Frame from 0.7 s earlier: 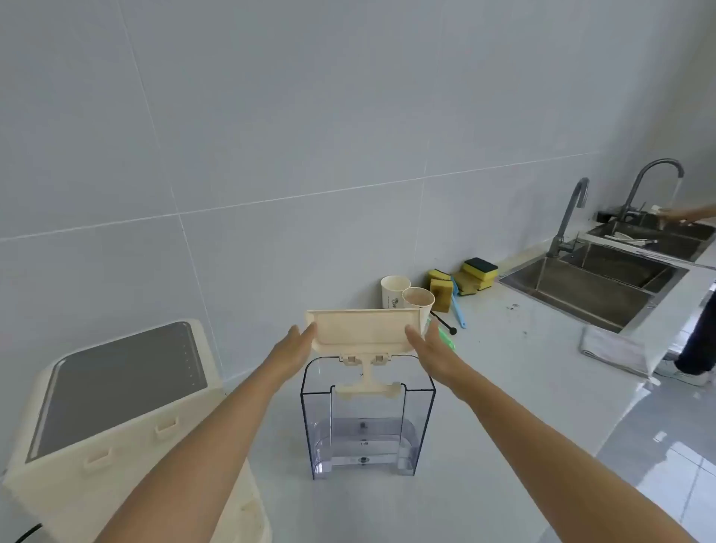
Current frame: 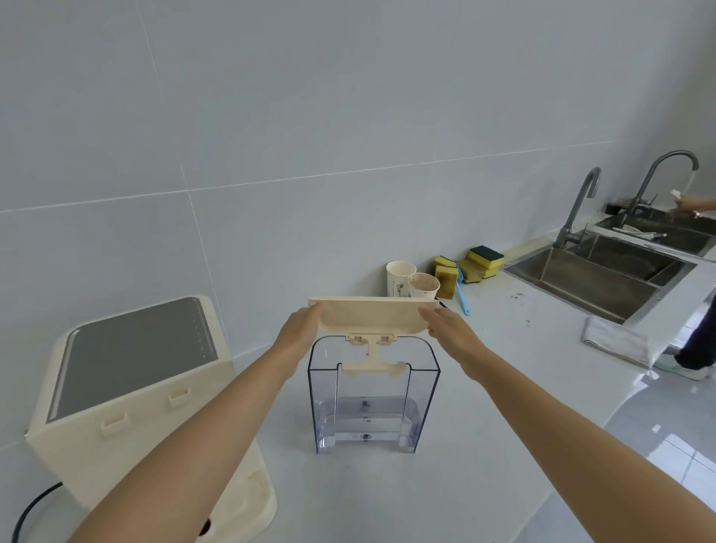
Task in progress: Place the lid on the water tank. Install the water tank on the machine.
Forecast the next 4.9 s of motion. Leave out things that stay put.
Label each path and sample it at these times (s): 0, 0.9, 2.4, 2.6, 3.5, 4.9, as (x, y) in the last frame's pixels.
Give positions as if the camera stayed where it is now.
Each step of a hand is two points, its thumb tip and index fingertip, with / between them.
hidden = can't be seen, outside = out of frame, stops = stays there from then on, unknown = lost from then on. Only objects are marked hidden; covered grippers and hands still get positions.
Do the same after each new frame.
cream plastic tank lid: (373, 317) (375, 350) (371, 357) (371, 366) (358, 351) (369, 375)
clear plastic water tank: (370, 400) (370, 400) (372, 415) (374, 430) (366, 475) (372, 436)
left hand: (319, 304)/(322, 310) (316, 361)/(317, 353) (359, 350)/(308, 361) (359, 344)/(342, 345) (418, 404)/(386, 378) (329, 398)/(328, 354)
right hand: (420, 306)/(417, 307) (433, 366)/(423, 355) (397, 365)/(411, 375) (388, 379)/(420, 393) (341, 330)/(338, 315) (409, 378)/(399, 351)

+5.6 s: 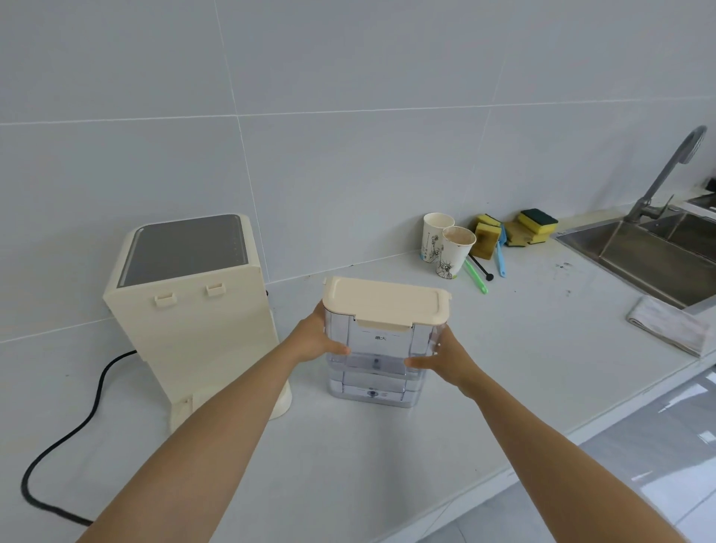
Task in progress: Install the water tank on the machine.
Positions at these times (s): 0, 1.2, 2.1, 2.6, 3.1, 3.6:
cream plastic tank lid: (387, 302) (214, 250) (185, 269) (197, 294) (201, 296) (197, 283)
clear plastic water tank: (379, 360) (229, 329) (197, 347) (206, 366) (209, 369) (208, 361)
left hand: (352, 350)/(333, 300) (180, 328)/(155, 286) (153, 345)/(129, 302) (163, 364)/(138, 326) (164, 366)/(137, 326) (160, 351)/(126, 309)
right hand: (403, 363)/(423, 317) (259, 310)/(265, 257) (229, 330)/(227, 285) (236, 349)/(242, 302) (237, 354)/(250, 303) (235, 339)/(246, 286)

